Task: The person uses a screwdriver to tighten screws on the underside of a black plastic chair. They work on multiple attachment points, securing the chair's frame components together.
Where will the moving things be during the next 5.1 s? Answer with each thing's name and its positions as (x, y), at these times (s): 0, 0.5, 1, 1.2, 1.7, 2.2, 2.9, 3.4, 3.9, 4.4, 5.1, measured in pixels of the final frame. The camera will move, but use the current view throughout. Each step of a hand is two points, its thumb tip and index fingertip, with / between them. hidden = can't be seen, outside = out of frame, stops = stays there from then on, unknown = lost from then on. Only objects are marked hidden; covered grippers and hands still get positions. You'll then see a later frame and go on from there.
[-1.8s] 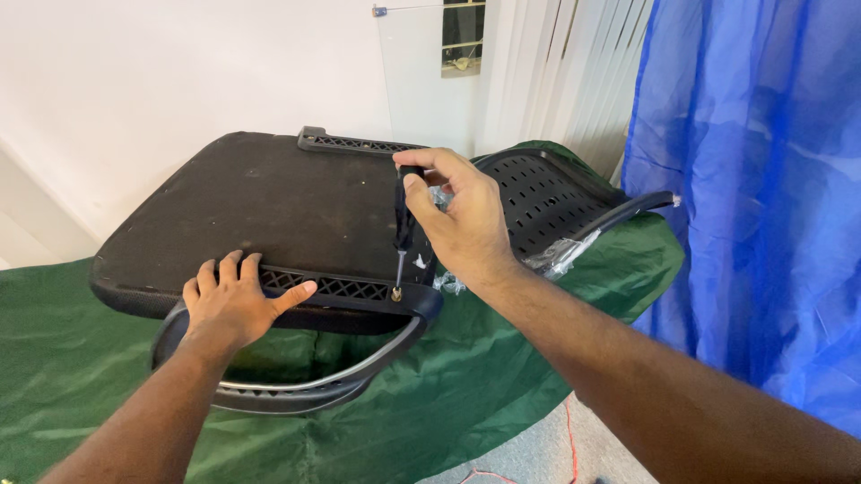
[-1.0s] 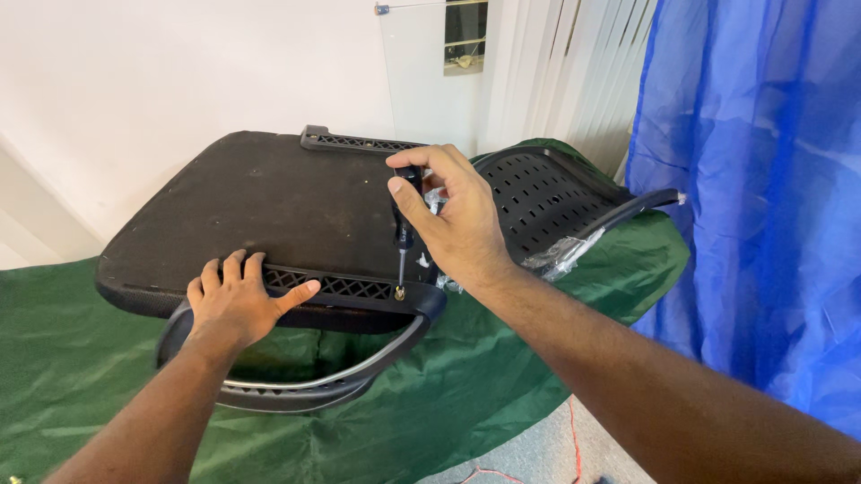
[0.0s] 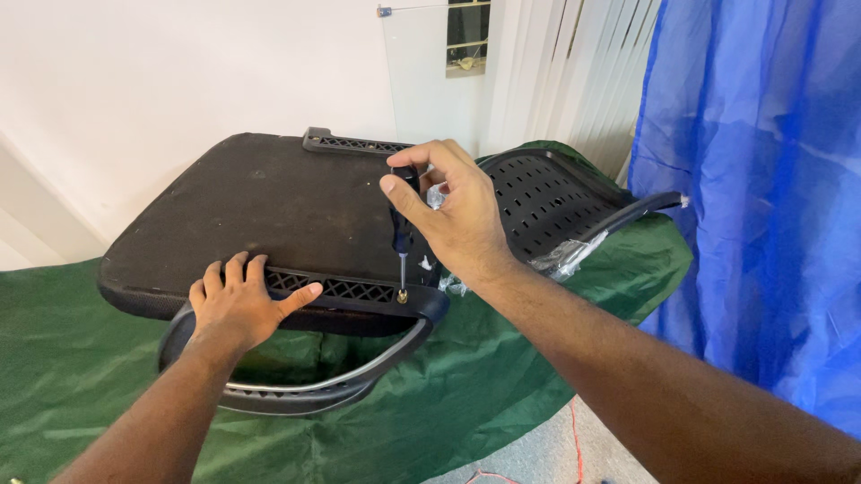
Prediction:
black-handled screwdriver: (402, 226) (408, 227) (414, 229) (417, 225) (422, 221) (426, 222) (425, 221) (445, 207) (377, 278) (238, 368) (184, 386)
brass screw: (402, 296) (402, 296) (402, 296) (402, 296) (402, 296) (402, 296) (413, 297) (410, 294) (336, 313) (180, 407) (93, 407)
left hand: (318, 290)/(258, 258) (317, 290)/(257, 257) (318, 292)/(257, 258) (317, 295)/(258, 261) (318, 301)/(257, 264) (314, 302)/(256, 263) (405, 310)/(401, 291) (403, 300)/(400, 292) (332, 320)/(333, 304) (189, 417)/(200, 400) (110, 419)/(122, 412)
right hand: (386, 187)/(392, 166) (393, 190)/(397, 166) (396, 198)/(404, 170) (409, 191)/(408, 158) (414, 182)/(405, 160) (419, 197)/(404, 168) (410, 212)/(406, 171) (431, 183)/(433, 145) (351, 234)/(346, 207) (211, 327)/(219, 306) (192, 388)/(187, 385)

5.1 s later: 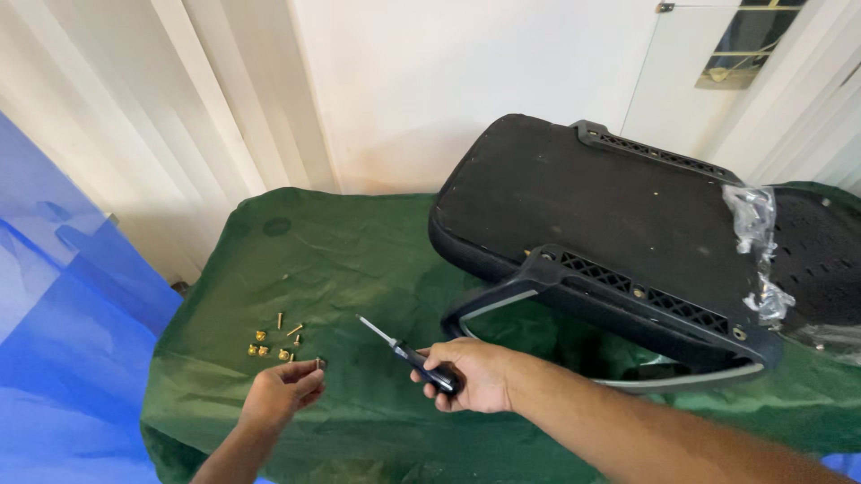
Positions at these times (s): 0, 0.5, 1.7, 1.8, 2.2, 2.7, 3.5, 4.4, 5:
black-handled screwdriver: (417, 360) (420, 363) (623, 176) (660, 175) (659, 141) (619, 152) (654, 159) (646, 226) (705, 201)
black chair seat with armrests: (599, 229) (599, 229) (587, 210) (600, 202) (603, 201) (633, 219) (643, 236) (547, 251) (649, 226)
brass screw: (319, 363) (332, 361) hidden hidden (391, 342) (391, 342) hidden hidden hidden
left hand: (319, 373)/(322, 367) (332, 375)/(328, 368) (432, 237)/(429, 258) (436, 237)/(428, 260) (453, 301)/(460, 345) (531, 294)/(521, 304) (425, 239)/(447, 245) (393, 207)/(388, 227) (620, 260)/(612, 230)
right hand: (428, 364)/(415, 359) (425, 373)/(418, 363) (604, 196)/(618, 207) (640, 191)/(661, 207) (653, 167)/(669, 143) (615, 178)/(624, 166) (646, 190)/(671, 175) (627, 251)/(666, 248) (723, 227)/(703, 216)

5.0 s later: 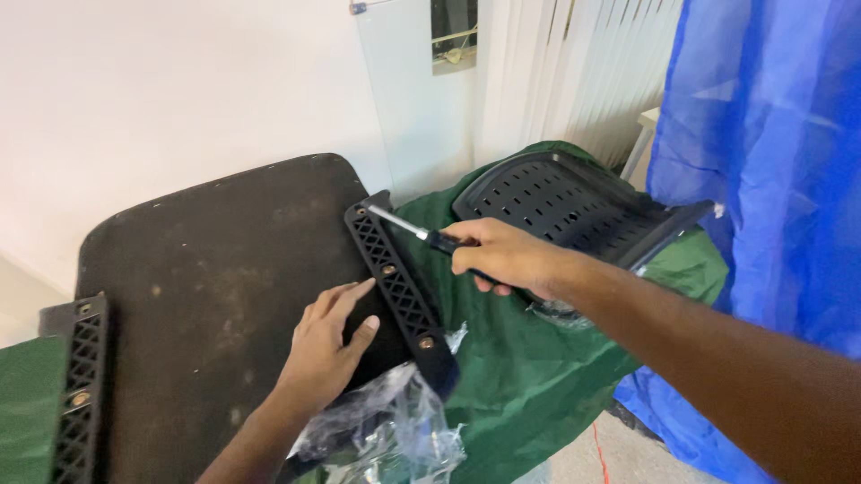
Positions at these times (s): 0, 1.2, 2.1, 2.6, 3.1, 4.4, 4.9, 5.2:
black-handled screwdriver: (436, 241) (450, 260) (450, 269) (456, 268) (409, 292) (433, 280) (432, 284) (443, 280)
left hand: (371, 323)/(365, 286) (409, 331)/(394, 286) (414, 332)/(391, 282) (413, 324)/(380, 283) (401, 338)/(388, 323) (413, 323)/(377, 282) stops
right hand: (458, 268)/(442, 257) (439, 277)/(439, 240) (433, 264)/(423, 240) (405, 268)/(423, 286) (372, 313)/(408, 323) (424, 233)/(410, 269) (403, 250)/(403, 267) (417, 269)/(429, 251)

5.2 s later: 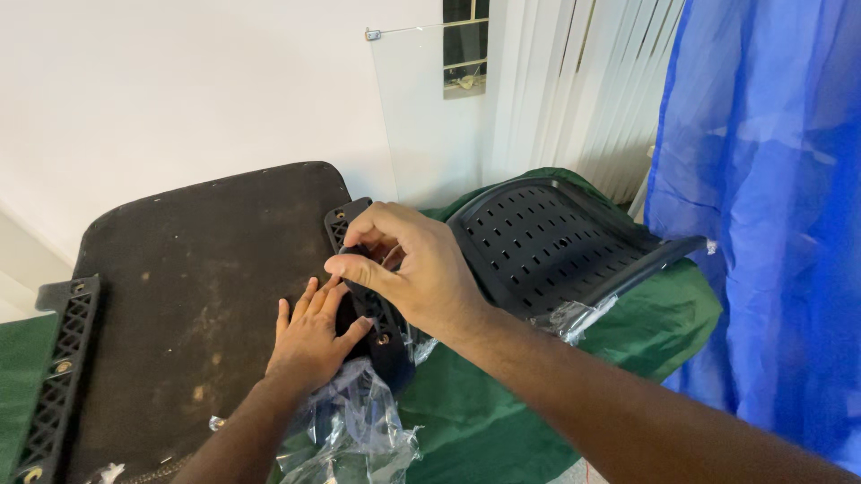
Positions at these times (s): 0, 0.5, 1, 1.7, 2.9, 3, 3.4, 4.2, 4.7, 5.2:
black-handled screwdriver: (363, 280) (357, 278) (336, 282) (323, 303) (359, 285) stops
right hand: (334, 266)/(354, 249) (332, 279)/(349, 240) (319, 282)/(330, 250) (303, 310)/(306, 276) (350, 260)/(347, 234) (344, 261)/(349, 242) (348, 262)/(354, 238) (357, 253)/(358, 230) (352, 255)/(352, 234) (351, 256)/(358, 238)

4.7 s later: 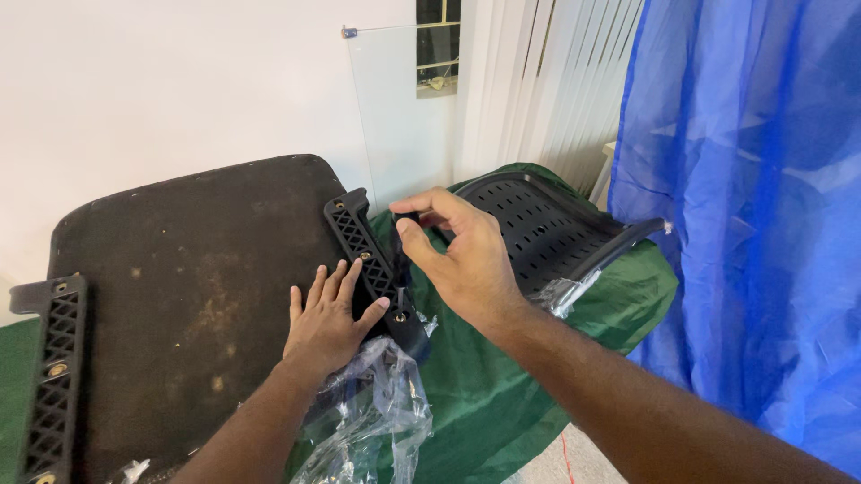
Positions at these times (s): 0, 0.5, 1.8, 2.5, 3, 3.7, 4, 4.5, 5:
black-handled screwdriver: (402, 253) (405, 256) (408, 260) (409, 246) (425, 243) (420, 248) (423, 243) (421, 245) (416, 247)
left hand: (386, 303)/(355, 261) (386, 303)/(355, 260) (387, 304)/(354, 260) (352, 324)/(315, 281) (351, 323)/(307, 282) stops
right hand: (398, 228)/(396, 210) (397, 230)/(402, 213) (396, 229)/(398, 213) (390, 224)/(386, 206) (416, 222)/(402, 197) (401, 228)/(399, 210) (414, 220)/(405, 201) (410, 221)/(403, 204) (398, 230)/(398, 212)

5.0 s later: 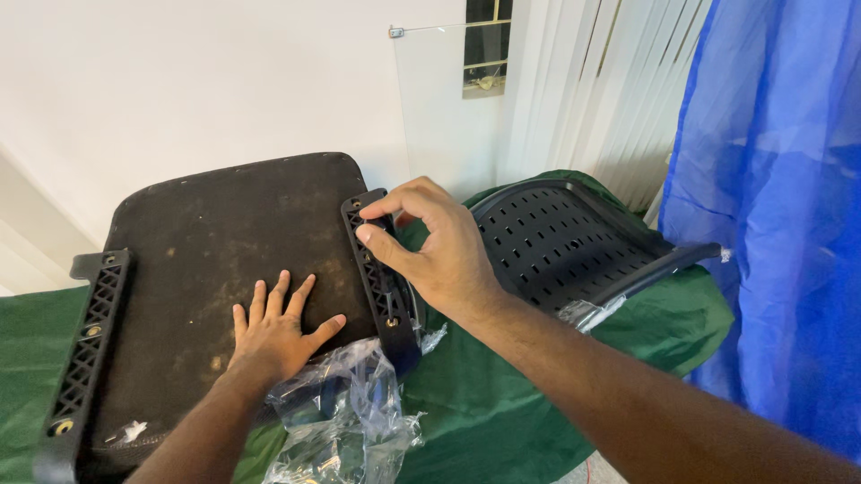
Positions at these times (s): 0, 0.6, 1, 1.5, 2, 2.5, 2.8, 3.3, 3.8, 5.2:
right hand: (366, 236)/(369, 217) (365, 228)/(372, 215) (368, 231)/(368, 219) (369, 226)/(368, 212) (374, 225)/(370, 207) (377, 221)/(371, 206) (366, 225)/(369, 214) stops

